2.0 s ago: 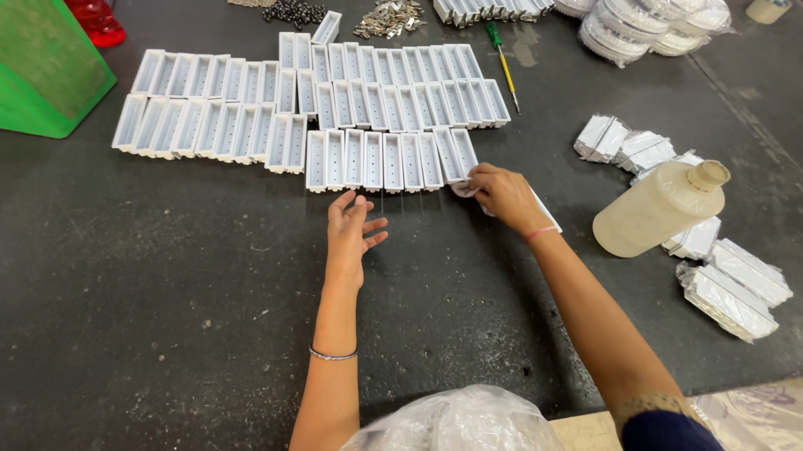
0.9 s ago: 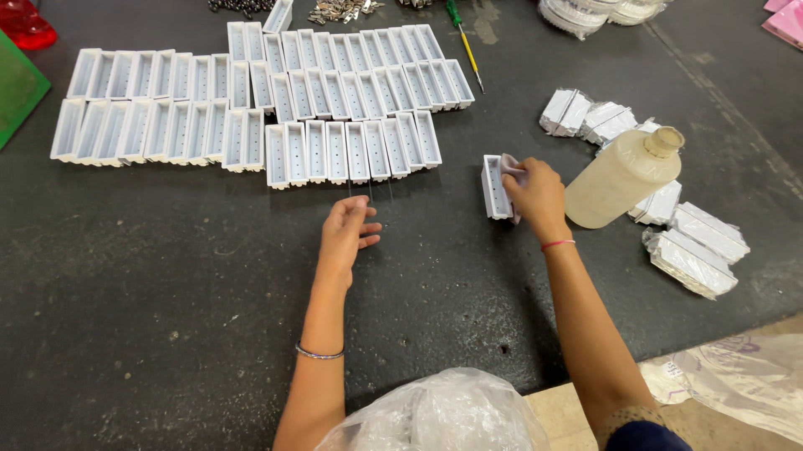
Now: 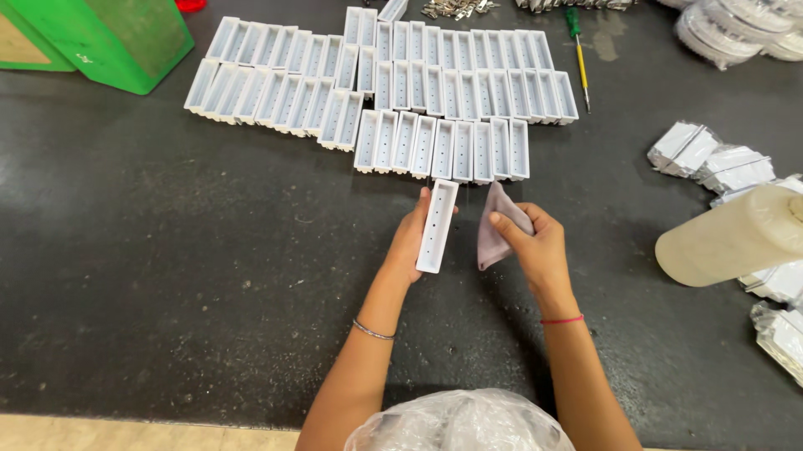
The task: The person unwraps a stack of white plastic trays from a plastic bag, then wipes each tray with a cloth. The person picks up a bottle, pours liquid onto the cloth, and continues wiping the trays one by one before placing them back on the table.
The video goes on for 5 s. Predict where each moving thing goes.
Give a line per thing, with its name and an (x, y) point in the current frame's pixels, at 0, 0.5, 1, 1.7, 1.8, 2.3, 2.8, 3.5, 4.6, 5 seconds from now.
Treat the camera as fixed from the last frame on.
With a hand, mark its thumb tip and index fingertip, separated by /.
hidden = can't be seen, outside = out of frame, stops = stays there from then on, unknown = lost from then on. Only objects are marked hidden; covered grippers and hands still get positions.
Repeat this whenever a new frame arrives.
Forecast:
white plastic tray: (437, 227) (454, 239) (449, 252) (457, 254) (458, 253) (450, 244) (447, 240) (439, 230) (438, 228) (438, 221)
pale gray cloth: (498, 225) (503, 212) (471, 218) (485, 220) (491, 219) (511, 221) (493, 211) (462, 203) (445, 184) (419, 231)
left hand: (422, 190)/(456, 211) (449, 205)/(464, 201) (457, 213)/(465, 208) (464, 219)/(471, 215) (465, 218)/(472, 214) (448, 208)/(464, 207) (443, 205)/(461, 204) (431, 198)/(449, 192) (426, 192)/(444, 185) (424, 193)/(438, 185)
right hand: (495, 216)/(498, 212) (504, 212)/(511, 201) (476, 230)/(476, 215) (488, 222)/(489, 213) (492, 221)/(492, 209) (518, 211)/(518, 204) (492, 219)/(496, 204) (466, 206)/(463, 195) (449, 192)/(448, 181) (437, 248)/(423, 236)

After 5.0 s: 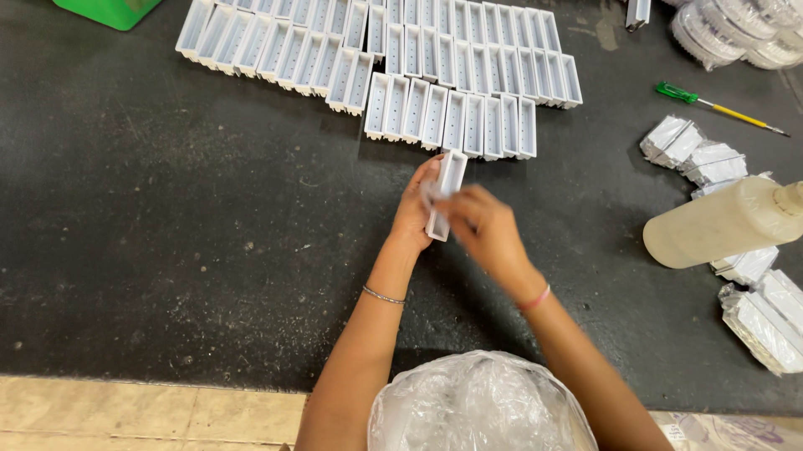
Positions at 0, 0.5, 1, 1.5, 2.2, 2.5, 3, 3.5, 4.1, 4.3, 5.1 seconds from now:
white plastic tray: (447, 193) (444, 203) (446, 194) (443, 195) (442, 201) (437, 198) (441, 200) (447, 204) (464, 209) (476, 216) (453, 212)
pale gray cloth: (434, 200) (445, 171) (434, 234) (457, 234) (466, 165) (451, 202) (483, 232) (499, 206) (505, 199) (508, 186) (473, 174)
left hand: (433, 164)/(446, 158) (436, 165)/(446, 159) (434, 163)/(449, 160) (432, 164)/(447, 160) (433, 166)/(449, 161) (430, 167)/(446, 161) (435, 166)/(451, 165) (443, 166)/(460, 163) (468, 179)/(461, 180) (486, 189)/(473, 185) (454, 177)/(444, 181)
right hand: (451, 218)/(439, 205) (457, 190)/(449, 177) (458, 251)/(442, 241) (477, 251)/(462, 242) (473, 184)/(467, 170) (460, 226)/(449, 208) (492, 229)/(488, 214) (506, 201)/(505, 190) (510, 200)/(514, 183) (506, 200)/(510, 178) (471, 204)/(467, 180)

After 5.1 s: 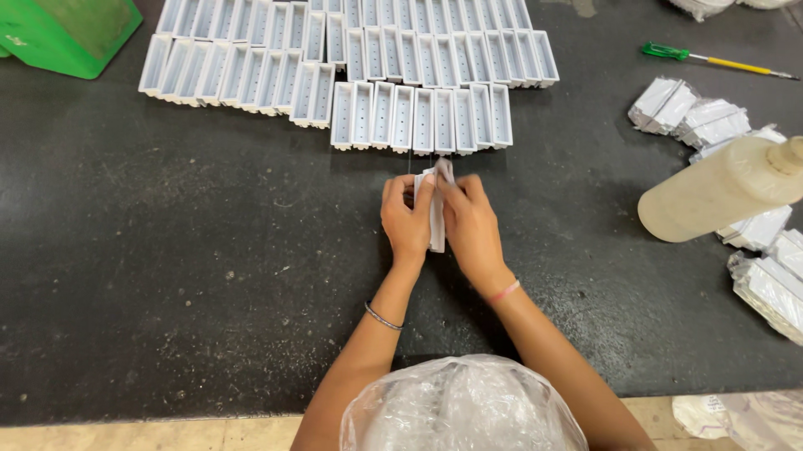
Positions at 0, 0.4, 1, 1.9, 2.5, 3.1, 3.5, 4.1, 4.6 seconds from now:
white plastic tray: (433, 213) (431, 203) (423, 194) (424, 192) (423, 192) (423, 193) (424, 193) (424, 193) (420, 199)
pale gray cloth: (444, 173) (443, 259) (461, 246) (429, 217) (422, 216) (426, 207) (426, 217) (442, 211) (410, 168)
left hand: (427, 177)/(420, 182) (418, 174)/(417, 180) (406, 164)/(406, 170) (399, 165)/(413, 149) stops
right hand: (447, 203)/(439, 179) (457, 288)/(442, 266) (467, 248)/(459, 229) (443, 246)/(424, 221) (441, 244)/(418, 216) (442, 236)/(421, 210) (441, 243)/(419, 218) (456, 240)/(436, 219) (426, 199)/(407, 173)

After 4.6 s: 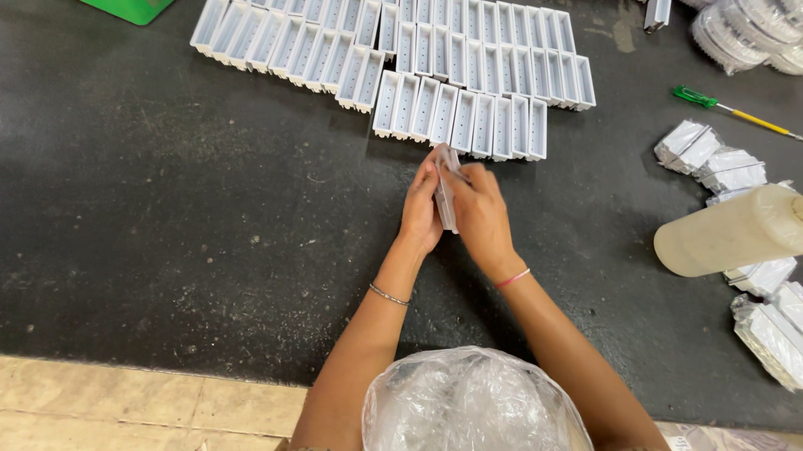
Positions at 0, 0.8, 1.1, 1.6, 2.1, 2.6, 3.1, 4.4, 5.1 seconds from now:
white plastic tray: (447, 198) (450, 196) (446, 194) (436, 196) (436, 204) (436, 215) (437, 207) (430, 202) (422, 201)
pale gray cloth: (448, 164) (521, 208) (505, 206) (499, 214) (489, 210) (456, 197) (445, 223) (432, 228) (521, 219)
left hand: (429, 163)/(445, 145) (432, 163)/(444, 149) (417, 163)/(439, 157) (423, 159)/(436, 159) (415, 159)/(445, 150) (422, 166)/(447, 169) (424, 160)/(454, 157) (412, 154)/(443, 146) (406, 150)/(434, 149)
right hand: (457, 197)/(444, 169) (528, 229)/(518, 203) (508, 205)/(507, 186) (501, 215)/(499, 196) (494, 225)/(490, 201) (461, 226)/(451, 202) (451, 254)/(437, 223) (450, 257)/(430, 237) (527, 224)/(523, 204)

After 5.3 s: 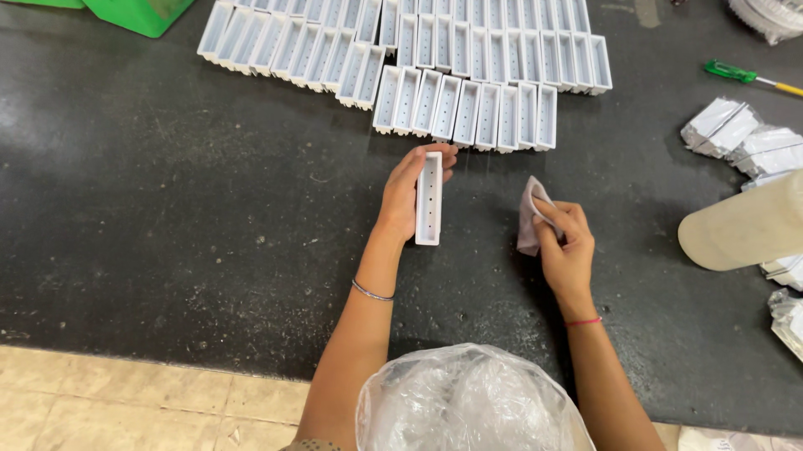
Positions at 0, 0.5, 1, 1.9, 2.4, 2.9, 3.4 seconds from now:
white plastic tray: (429, 198) (446, 203) (443, 201) (420, 237) (420, 230) (438, 221) (437, 221)
pale gray cloth: (532, 215) (535, 217) (537, 217) (537, 218) (537, 232) (505, 258) (480, 288)
left hand: (420, 149)/(445, 147) (436, 161)/(442, 151) (424, 164)/(432, 143) (382, 151)/(416, 130) (364, 139)/(413, 127) (368, 136)/(416, 125) (346, 141)/(386, 124)
right hand: (538, 221)/(536, 201) (541, 219)/(538, 200) (543, 220)/(542, 201) (543, 221)/(540, 205) (561, 221)/(549, 220) (495, 250)/(501, 224) (467, 277)/(458, 250)

